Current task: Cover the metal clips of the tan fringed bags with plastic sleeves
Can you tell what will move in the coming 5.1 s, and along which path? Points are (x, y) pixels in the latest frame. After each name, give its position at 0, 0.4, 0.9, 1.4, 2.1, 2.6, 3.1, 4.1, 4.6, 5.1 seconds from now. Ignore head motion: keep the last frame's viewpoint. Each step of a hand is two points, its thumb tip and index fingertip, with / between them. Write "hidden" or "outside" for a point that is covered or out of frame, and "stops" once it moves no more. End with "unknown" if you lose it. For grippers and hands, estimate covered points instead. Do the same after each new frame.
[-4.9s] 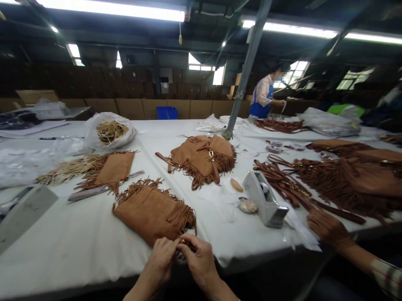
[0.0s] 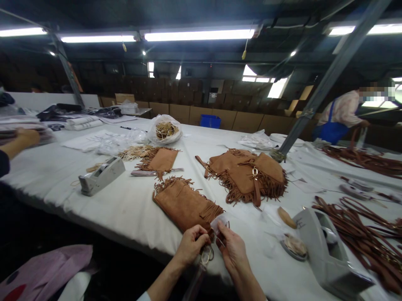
small clear plastic sleeve: (220, 223) (220, 224) (221, 223) (219, 223) (219, 223) (213, 223) (199, 247) (189, 276) (185, 267) (189, 263)
left hand: (209, 235)/(207, 239) (209, 236)/(208, 239) (209, 236)/(207, 240) (208, 236)/(207, 240) (208, 236)/(208, 240) (209, 234)/(207, 240) (181, 239)/(188, 253) (199, 249)/(198, 268) (197, 272)/(194, 269) (199, 260)/(197, 262)

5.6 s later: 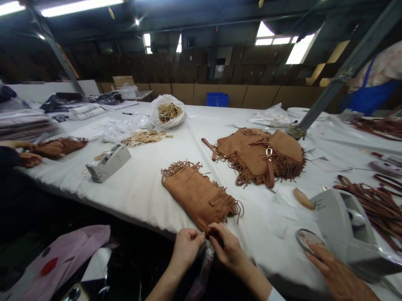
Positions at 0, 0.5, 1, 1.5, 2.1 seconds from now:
small clear plastic sleeve: (202, 242) (197, 240) (196, 239) (197, 237) (192, 240)
left hand: (205, 236)/(203, 243) (195, 235)/(194, 229) (196, 229)/(193, 226) (199, 232)/(195, 221) (199, 236)/(197, 239)
right hand: (214, 237)/(209, 230) (205, 238)/(207, 232) (207, 240)/(199, 233) (204, 236)/(205, 230) (202, 233)/(210, 228)

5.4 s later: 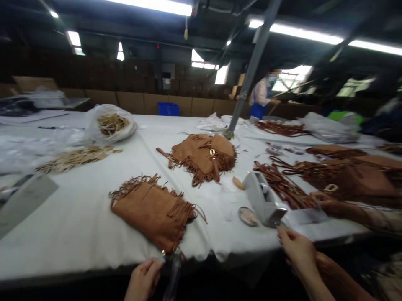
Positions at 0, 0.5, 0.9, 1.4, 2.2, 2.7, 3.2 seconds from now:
small clear plastic sleeve: (160, 261) (155, 266) (155, 265) (157, 263) (159, 262) (157, 263) (156, 276)
left hand: (164, 257)/(160, 274) (161, 259)/(164, 265) (160, 260)/(163, 266) (159, 258)/(162, 259) (159, 254)/(160, 256) (159, 256)/(155, 257) outside
right hand: (273, 226)/(271, 231) (164, 253)/(165, 264) (162, 253)/(167, 267) (160, 250)/(167, 265) (171, 252)/(172, 264) (161, 254)/(170, 237) (162, 248)/(167, 232)

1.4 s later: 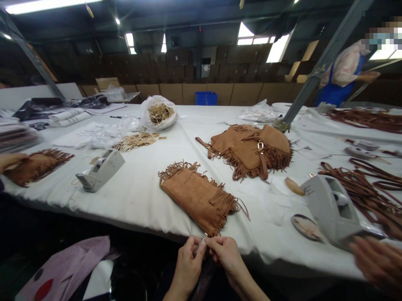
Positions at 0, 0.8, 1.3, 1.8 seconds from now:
small clear plastic sleeve: (202, 245) (204, 245) (202, 245) (201, 256)
left hand: (204, 242)/(205, 243) (204, 238)/(204, 240) (204, 239)/(200, 239) (197, 277)/(197, 281)
right hand: (204, 234)/(210, 251) (215, 240)/(214, 251) (208, 239)/(212, 225) (207, 234)/(210, 220)

